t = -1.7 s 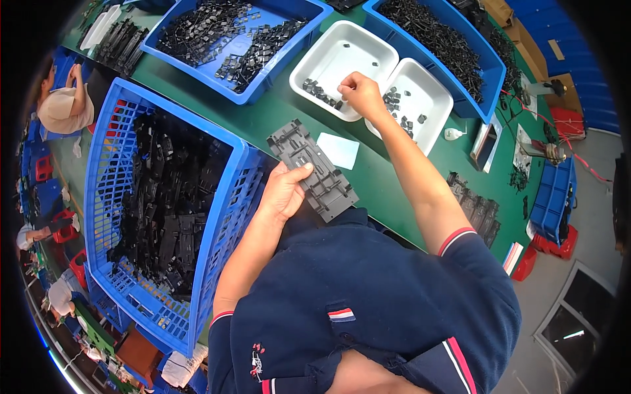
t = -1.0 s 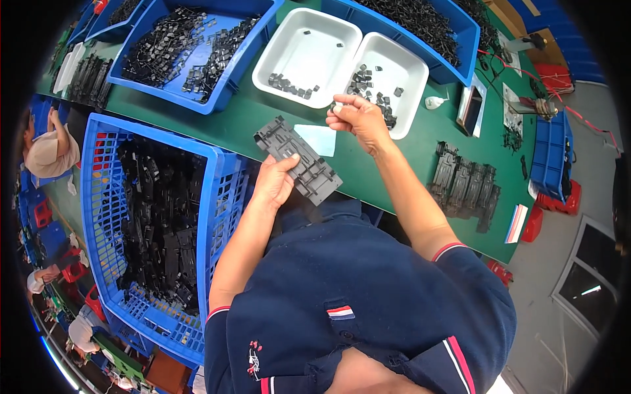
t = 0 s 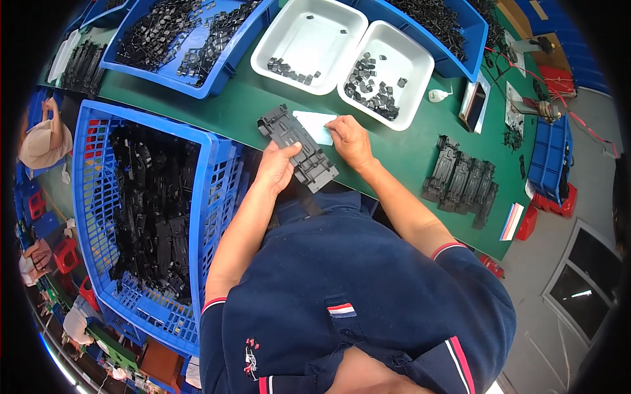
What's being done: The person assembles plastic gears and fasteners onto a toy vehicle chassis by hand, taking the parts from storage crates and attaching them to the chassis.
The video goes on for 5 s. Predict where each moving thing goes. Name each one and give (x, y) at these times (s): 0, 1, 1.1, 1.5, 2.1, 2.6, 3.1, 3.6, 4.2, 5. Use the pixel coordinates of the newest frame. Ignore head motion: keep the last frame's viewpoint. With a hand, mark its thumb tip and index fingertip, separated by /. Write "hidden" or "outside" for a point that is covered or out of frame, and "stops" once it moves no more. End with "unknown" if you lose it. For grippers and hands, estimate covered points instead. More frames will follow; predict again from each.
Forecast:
black toy car chassis: (296, 146) (294, 140) (293, 136) (284, 121) (287, 119) (290, 119) (291, 120) (288, 118) (284, 117) (283, 116)
small black plastic part: (325, 126) (309, 114) (302, 120) (283, 138) (282, 141) (283, 144) hidden hidden hidden hidden
right hand: (333, 131)/(331, 128) (316, 122)/(313, 113) (309, 129)/(306, 116) (292, 148)/(292, 139) (292, 152)/(291, 144) (294, 153)/(293, 144) (294, 152)/(295, 145) (290, 149)/(292, 141) (290, 142)/(288, 133) (291, 143)/(285, 135)

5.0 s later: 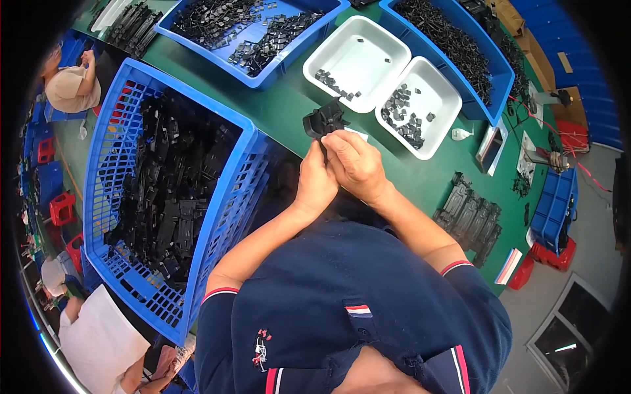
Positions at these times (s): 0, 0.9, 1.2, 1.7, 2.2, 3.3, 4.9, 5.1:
black toy car chassis: (325, 123) (324, 118) (330, 142) (377, 156) (450, 210) (474, 222) hidden hidden
left hand: (336, 154)/(330, 145) (336, 144)/(333, 130) (335, 140)/(333, 125) (371, 146)/(377, 134) (399, 177)/(396, 165) (348, 156)/(345, 150) (205, 226)/(188, 224) (193, 225)/(186, 226)
right hand: (330, 147)/(328, 138) (332, 139)/(335, 122) (360, 135)/(365, 120) (395, 161)/(387, 154) (450, 220)/(450, 215) (475, 232)/(476, 229) (430, 135)/(430, 132) (429, 128)/(428, 124)

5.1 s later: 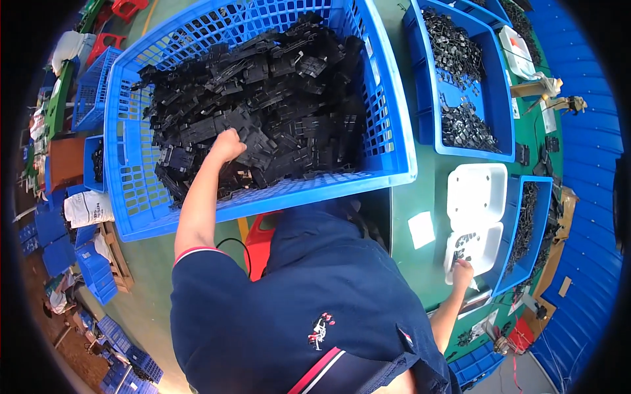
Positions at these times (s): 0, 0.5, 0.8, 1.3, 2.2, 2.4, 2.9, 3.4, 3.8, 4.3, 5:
black toy car chassis: (251, 144) (400, 168) (439, 225) (412, 228) (409, 226) (410, 226) (409, 224) (438, 225) (439, 240) (417, 252) (408, 260)
small black plastic part: hidden hidden (458, 272) (426, 248) (423, 233) (423, 233) (427, 239) (438, 260) (469, 264) (456, 261) (437, 272)
left hand: (244, 151)/(235, 144) (398, 183)/(401, 157) (433, 238)/(438, 221) (414, 232)/(417, 222) (411, 232)/(414, 220) (412, 232)/(415, 220) (411, 230)/(414, 218) (435, 232)/(441, 221) (435, 246)/(444, 235) (421, 257)/(423, 242) (412, 268)/(415, 252)
right hand: (458, 265)/(459, 261) (466, 272)/(464, 270) (458, 277)/(460, 270) (426, 250)/(427, 247) (424, 238)/(425, 234) (424, 239)/(425, 234) (428, 244)/(429, 240) (434, 266)/(442, 267) (465, 267)/(473, 269) (455, 268)/(462, 267) (436, 278)/(443, 277)

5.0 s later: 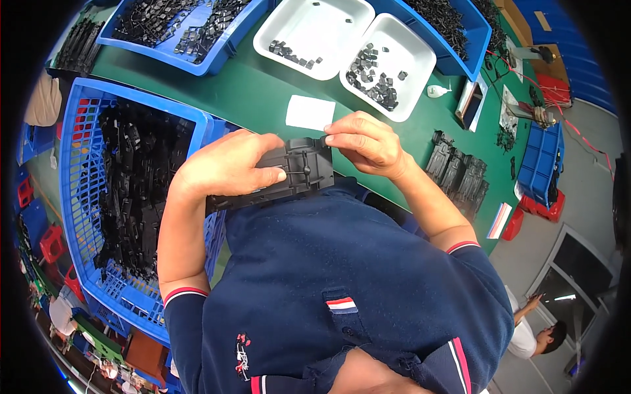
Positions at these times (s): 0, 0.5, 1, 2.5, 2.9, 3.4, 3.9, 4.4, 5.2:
black toy car chassis: (271, 174) (271, 182) (274, 184) (277, 187) (281, 185) (281, 185) (280, 186) (280, 188) (272, 177)
small black plastic part: (323, 140) (327, 150) (326, 158) (320, 162) hidden hidden hidden hidden hidden
left hand: (278, 177)/(276, 156) (281, 184)/(276, 166) (283, 187)/(280, 166) (286, 192)/(282, 172) (282, 191)/(278, 174) (285, 190)/(278, 175) (283, 190)/(277, 175) (287, 192)/(281, 174) (277, 156)/(273, 127)
right hand: (339, 143)/(332, 139) (336, 154)/(336, 149) (337, 162)/(333, 157) (336, 172)/(326, 163) (334, 170)/(337, 165) (332, 164)/(336, 167) (332, 163)/(336, 168) (327, 165)/(334, 170) (327, 158)/(322, 162)

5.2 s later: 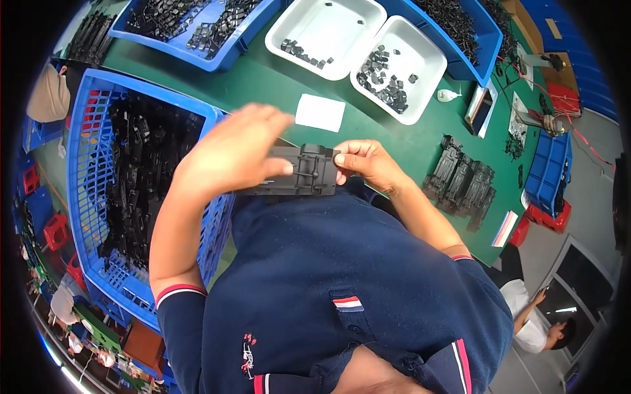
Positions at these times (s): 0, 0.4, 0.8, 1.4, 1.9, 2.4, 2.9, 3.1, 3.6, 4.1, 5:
black toy car chassis: (281, 171) (270, 121) (244, 132) (258, 130) (300, 122) (300, 125) (297, 123) (289, 112) (297, 94) (302, 93) (303, 92)
small black plastic part: hidden hidden hidden (389, 82) (340, 113) (338, 112) (341, 110) (343, 122) (329, 150) (328, 154) hidden
left hand: (288, 151)/(286, 122) (275, 177)/(268, 150) (242, 135)/(243, 119) (258, 132)/(261, 119) (299, 120)/(303, 112) (302, 122)/(305, 115) (301, 120)/(304, 114) (294, 108)/(297, 102) (309, 94)/(311, 88) (317, 100)/(320, 92) (318, 102)/(323, 92)
right hand: (336, 157)/(331, 161) (339, 135)/(333, 140) (390, 88)/(388, 84) (393, 85)/(395, 85) (343, 115)/(344, 119) (341, 113)/(344, 117) (344, 115)/(346, 115) (352, 126)/(353, 120) (341, 158)/(337, 153) (338, 161)/(335, 156) (335, 157)/(330, 155)

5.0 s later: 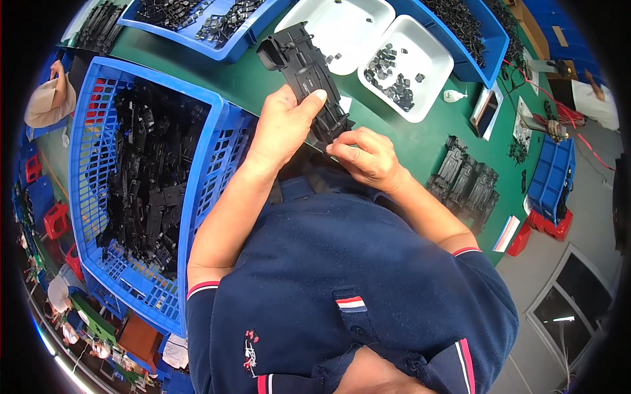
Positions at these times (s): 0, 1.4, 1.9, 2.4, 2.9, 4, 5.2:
black toy car chassis: (307, 84) (282, 118) (305, 122) (307, 123) (303, 119) (306, 99) (310, 99)
small black plastic part: hidden (335, 57) (344, 108) (337, 108) (348, 95) (329, 78) hidden
left hand: (322, 93)/(327, 84) (290, 117)/(294, 111) (311, 117)/(314, 114) (312, 119)/(314, 114) (310, 116)/(312, 112) (322, 114)/(319, 112) (322, 119)/(315, 123)
right hand: (339, 151)/(334, 148) (337, 56)/(342, 57) (349, 112)/(346, 107) (344, 113)/(341, 110) (352, 97)/(352, 92) (338, 78)/(340, 73) (340, 83)/(344, 77)

